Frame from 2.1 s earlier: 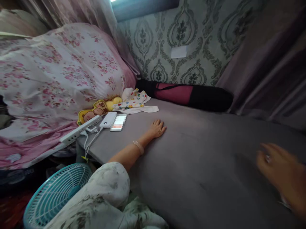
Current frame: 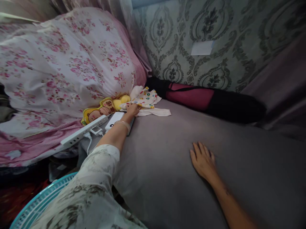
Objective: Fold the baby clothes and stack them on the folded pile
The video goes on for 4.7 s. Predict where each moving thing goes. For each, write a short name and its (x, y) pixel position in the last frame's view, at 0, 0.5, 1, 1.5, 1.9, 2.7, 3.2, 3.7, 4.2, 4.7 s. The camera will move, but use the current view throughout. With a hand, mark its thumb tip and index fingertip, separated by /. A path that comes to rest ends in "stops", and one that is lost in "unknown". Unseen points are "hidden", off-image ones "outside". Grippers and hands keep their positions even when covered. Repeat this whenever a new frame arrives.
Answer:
white baby shirt with colorful print: (145, 99) (157, 104) (181, 126) (192, 131) (198, 135) (209, 164) (209, 160) stops
left hand: (137, 109)/(139, 108) (169, 108)/(171, 102) (206, 138)/(218, 137) (195, 147)/(205, 140) (199, 134)/(206, 131) (210, 148)/(208, 148) (216, 147)/(205, 151) (181, 135)/(177, 135) (126, 134)/(128, 130) (125, 131)/(126, 127)
right hand: (192, 151)/(194, 144) (192, 151)/(194, 144) (205, 146)/(209, 139) (243, 150)/(237, 139) (264, 152)/(251, 142) (248, 168)/(247, 169) (213, 149)/(210, 149) (222, 147)/(219, 145) (220, 148)/(217, 146) (219, 148)/(216, 146)

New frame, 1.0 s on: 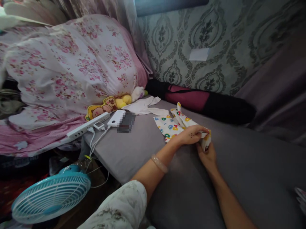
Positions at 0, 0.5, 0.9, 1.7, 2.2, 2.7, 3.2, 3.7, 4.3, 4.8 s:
white baby shirt with colorful print: (178, 125) (188, 130) (193, 133) (202, 159) (202, 154) (203, 154) (202, 155) (202, 154) (202, 154) (212, 155)
left hand: (199, 134)/(209, 134) (189, 143)/(198, 136) (192, 130)/(199, 127) (201, 143)/(201, 143) (207, 141)/(197, 145) (176, 131)/(174, 132) (126, 129)/(129, 126) (125, 127)/(127, 123) (176, 138)/(180, 134) (186, 127)/(185, 127)
right hand: (198, 142)/(203, 137) (231, 145)/(227, 136) (247, 146)/(237, 137) (235, 162)/(235, 162) (204, 143)/(202, 144) (212, 141)/(210, 141) (210, 143)/(209, 142) (210, 143)/(208, 142) (218, 144)/(214, 142) (241, 151)/(233, 147)

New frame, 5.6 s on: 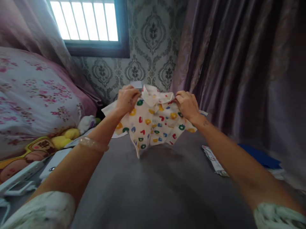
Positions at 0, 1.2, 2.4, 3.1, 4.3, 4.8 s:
white baby shirt with colorful print: (154, 121) (158, 120) (152, 167) (152, 160) stops
left hand: (138, 91)/(138, 94) (136, 97)/(139, 97) (140, 128)/(140, 129) (140, 128)/(141, 129) unknown
right hand: (178, 95)/(177, 98) (180, 97)/(178, 98) (165, 130)/(164, 131) (162, 129)/(161, 130) (174, 133)/(175, 134) (176, 133)/(179, 135)

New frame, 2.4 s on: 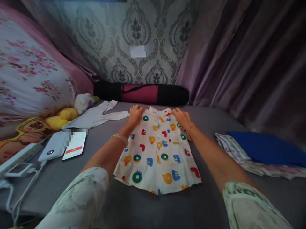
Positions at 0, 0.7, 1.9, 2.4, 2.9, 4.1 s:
white baby shirt with colorful print: (158, 151) (158, 143) (157, 144) (158, 143) (156, 141) (154, 143)
right hand: (174, 113)/(172, 113) (171, 111)/(169, 111) (183, 116)/(184, 117) (186, 116)/(189, 118) (161, 112)/(162, 111) (158, 114)/(163, 112)

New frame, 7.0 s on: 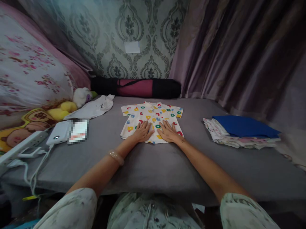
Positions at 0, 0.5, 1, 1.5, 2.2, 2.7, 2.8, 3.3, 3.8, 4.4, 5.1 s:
left hand: (154, 131)/(151, 124) (154, 145)/(153, 136) (133, 123)/(135, 119) (136, 124)/(135, 120) (142, 120)/(141, 115) (166, 110)/(165, 112) (174, 112)/(174, 113) (184, 111)/(181, 110) (178, 107)/(178, 108) (163, 102)/(164, 102) (155, 105)/(152, 104)
right hand: (158, 130)/(160, 123) (153, 149)/(152, 138) (145, 139)/(144, 132) (144, 138)/(143, 132) (168, 127)/(170, 122) (181, 124)/(182, 127) (181, 125)/(182, 129) (179, 128)/(181, 131) (177, 128)/(178, 131) (173, 129)/(172, 129) (164, 131)/(163, 133)

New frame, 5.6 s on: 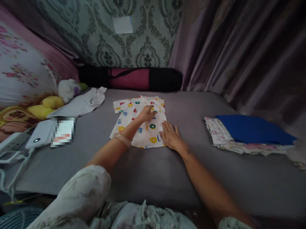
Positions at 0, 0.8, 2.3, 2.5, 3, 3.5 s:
left hand: (155, 113)/(154, 107) (145, 121)/(146, 115) (141, 119)/(140, 114) (140, 119)/(138, 114) (138, 118)/(135, 113) (137, 118)/(135, 114)
right hand: (161, 133)/(162, 124) (151, 105)/(153, 101) (148, 101)/(151, 97) (146, 103)/(149, 100) (139, 102)/(141, 97) (137, 100)/(140, 97)

